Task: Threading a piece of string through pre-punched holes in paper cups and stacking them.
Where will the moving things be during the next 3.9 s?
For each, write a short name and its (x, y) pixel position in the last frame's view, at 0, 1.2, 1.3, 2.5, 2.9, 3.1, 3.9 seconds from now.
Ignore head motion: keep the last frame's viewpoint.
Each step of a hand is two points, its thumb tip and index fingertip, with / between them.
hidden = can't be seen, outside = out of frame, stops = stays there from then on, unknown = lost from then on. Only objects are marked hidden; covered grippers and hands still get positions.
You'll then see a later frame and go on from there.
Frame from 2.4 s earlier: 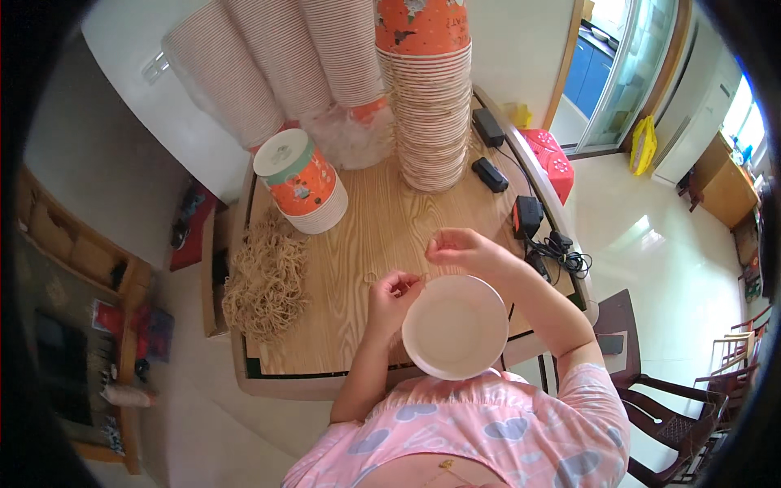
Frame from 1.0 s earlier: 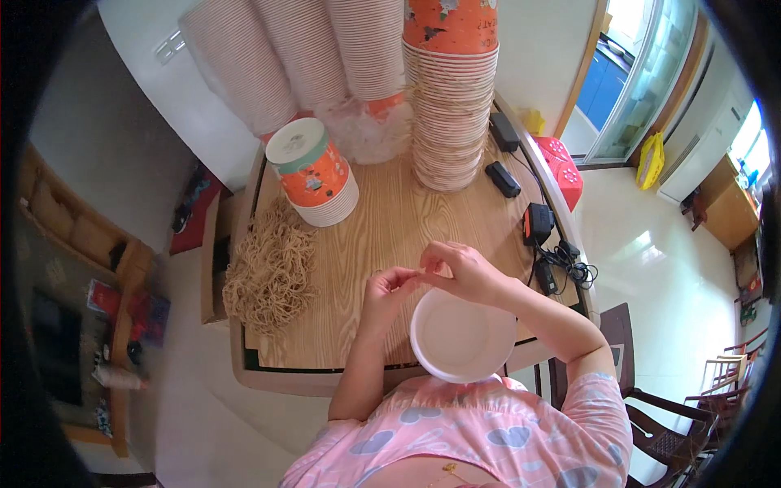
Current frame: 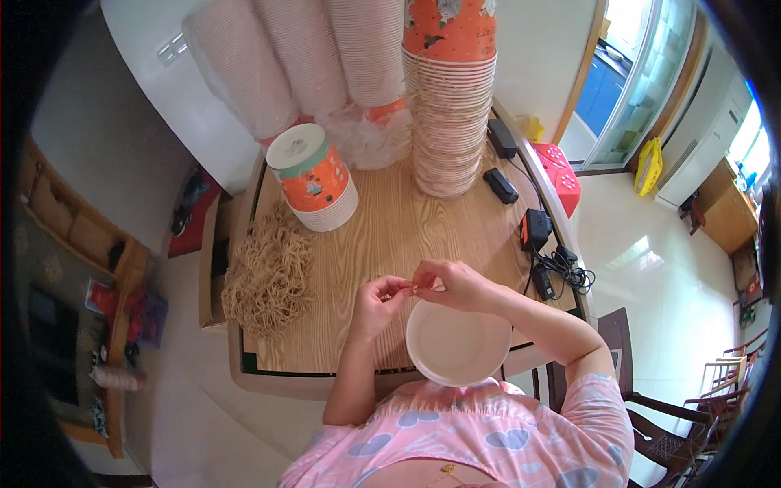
piece of tan string: (414, 289) (411, 286) (411, 286) (407, 288) (405, 284) (416, 262) (434, 269)
left hand: (407, 289)/(409, 285) (407, 289)/(406, 284) (406, 289)/(405, 285) (402, 281)/(400, 281) (404, 269)/(402, 269) (402, 265)/(404, 262) (425, 260)/(423, 260)
right hand: (422, 291)/(425, 285) (419, 292)/(421, 288) (419, 292)/(421, 288) (417, 292)/(422, 287) (417, 295)/(419, 290) (424, 269)/(425, 268) (435, 255)/(431, 266)

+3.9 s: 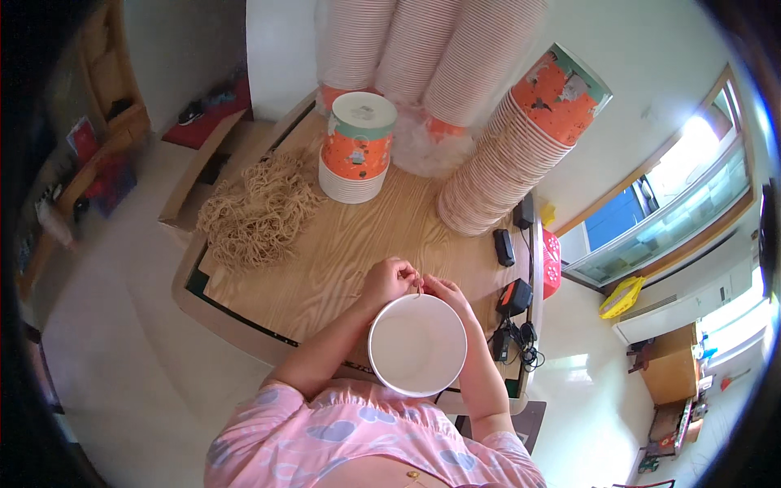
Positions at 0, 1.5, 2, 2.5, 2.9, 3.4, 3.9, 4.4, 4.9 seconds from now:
orange paper cup with white inside: (417, 344) (416, 332) (412, 333) (405, 336) (406, 336) (407, 335) (406, 334) (407, 334) (412, 320)
piece of tan string: (420, 287) (427, 297) (435, 309) (425, 320) (423, 318) (421, 313) (420, 308) (426, 320) (434, 280)
left hand: (416, 275)/(413, 274) (422, 296)/(431, 277) (425, 301)/(427, 296) (426, 312)/(428, 305) (424, 309)/(423, 304) (422, 306)/(421, 301) (416, 302)/(412, 298) (415, 301)/(411, 296) (407, 277)/(405, 274)
right hand: (429, 274)/(419, 283) (442, 306)/(443, 303) (437, 325)/(445, 311) (430, 333)/(435, 316) (426, 332)/(431, 321) (427, 333)/(429, 320) (430, 329)/(436, 318) (430, 332)/(433, 321) (459, 307)/(457, 297)

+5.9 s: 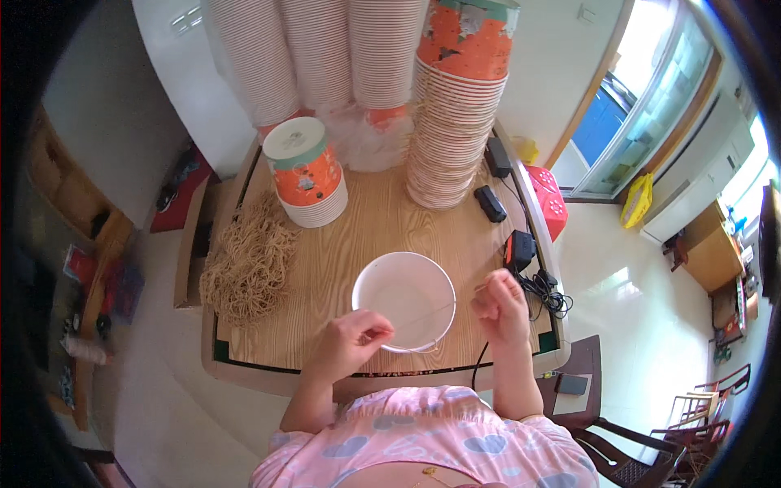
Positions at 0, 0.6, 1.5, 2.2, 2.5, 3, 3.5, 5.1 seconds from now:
orange paper cup with white inside: (404, 301) (400, 300) (372, 289) (373, 288) (373, 288) (373, 288) (369, 328) (364, 335)
piece of tan string: (423, 317) (414, 322) (422, 302) (419, 287) (418, 290) (390, 288) (386, 300) (401, 306)
left hand: (387, 336)/(386, 330) (400, 321)/(402, 313) (416, 326)/(422, 286) (407, 295)/(404, 290) (412, 298)/(410, 290) (386, 292)/(385, 290) (383, 301)/(379, 303) (398, 307)/(397, 308)
right hand: (491, 281)/(487, 285) (415, 338)/(411, 319) (432, 328)/(428, 317) (430, 296)/(434, 275) (425, 294)/(427, 288) (408, 251)/(412, 242) (418, 326)/(419, 293) (409, 307)/(409, 303)

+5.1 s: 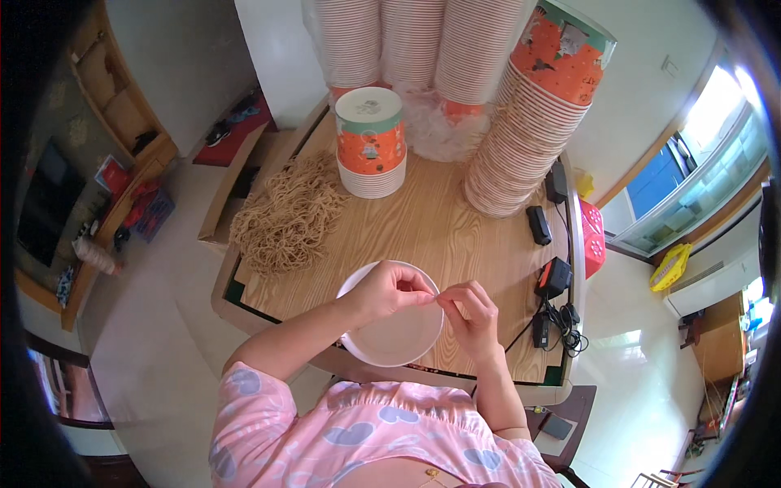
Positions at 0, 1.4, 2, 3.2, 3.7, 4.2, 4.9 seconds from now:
orange paper cup with white inside: (390, 316) (389, 315) (388, 315) (460, 345) (455, 347) stops
piece of tan string: (436, 298) (429, 287) (432, 287) (457, 314) (458, 303) (462, 298) (447, 300)
left hand: (433, 298)/(431, 299) (424, 292)/(421, 291) (425, 293)/(422, 292) (454, 289)/(451, 291) (453, 293)/(456, 295) (459, 301)/(458, 301) (444, 284)/(445, 287)
right hand: (443, 302)/(445, 297) (440, 288)/(435, 284) (436, 291)/(432, 286) (449, 284)/(450, 272) (461, 306)/(461, 296) (468, 299)/(470, 292) (461, 301)/(455, 296)

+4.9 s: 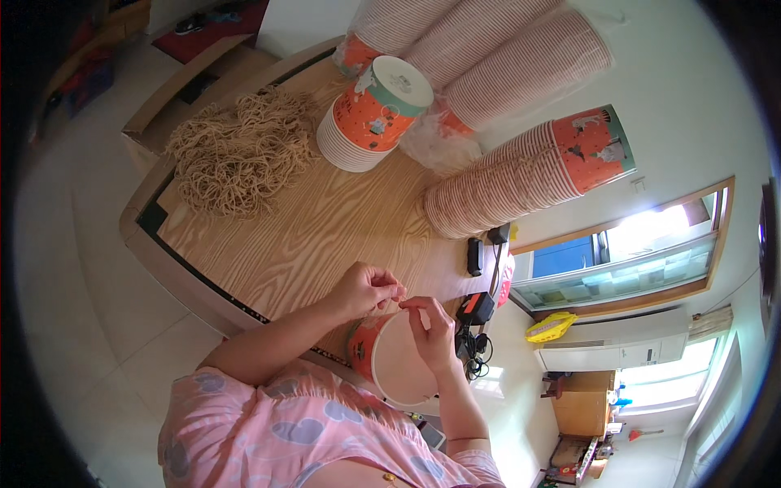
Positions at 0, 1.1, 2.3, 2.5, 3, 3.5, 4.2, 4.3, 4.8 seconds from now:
piece of tan string: (399, 305) (401, 307) (403, 306) (405, 307) (402, 327) stops

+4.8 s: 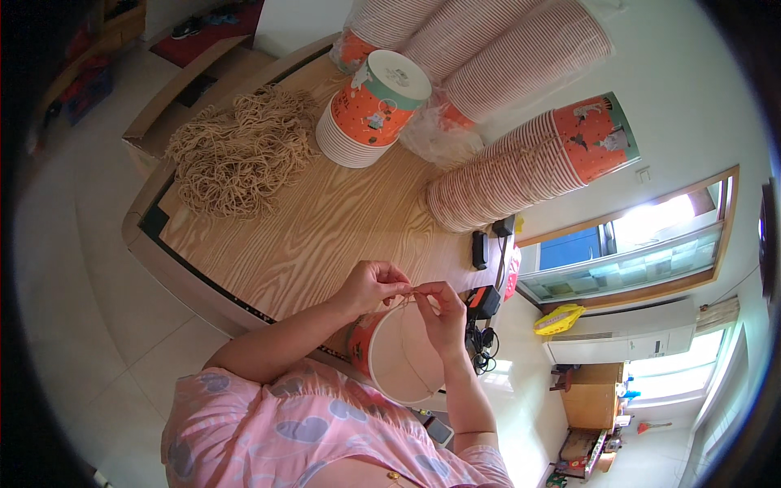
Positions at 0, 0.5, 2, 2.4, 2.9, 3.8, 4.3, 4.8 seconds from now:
piece of tan string: (402, 326) (400, 326) (399, 326) (400, 327) (401, 326) (399, 311) (391, 302) (390, 336)
left hand: (408, 287)/(409, 285) (411, 293)/(411, 290) (410, 292)/(407, 288) (410, 292)/(409, 293) (408, 290)/(411, 293) (394, 291)/(390, 290) (383, 281)/(386, 274) (379, 296)/(381, 293)
right hand: (418, 297)/(420, 291) (418, 294)/(427, 288) (418, 295)/(426, 291) (421, 295)/(425, 291) (422, 296)/(422, 289) (414, 287)/(416, 284) (405, 289)/(406, 286) (399, 290)/(404, 284)

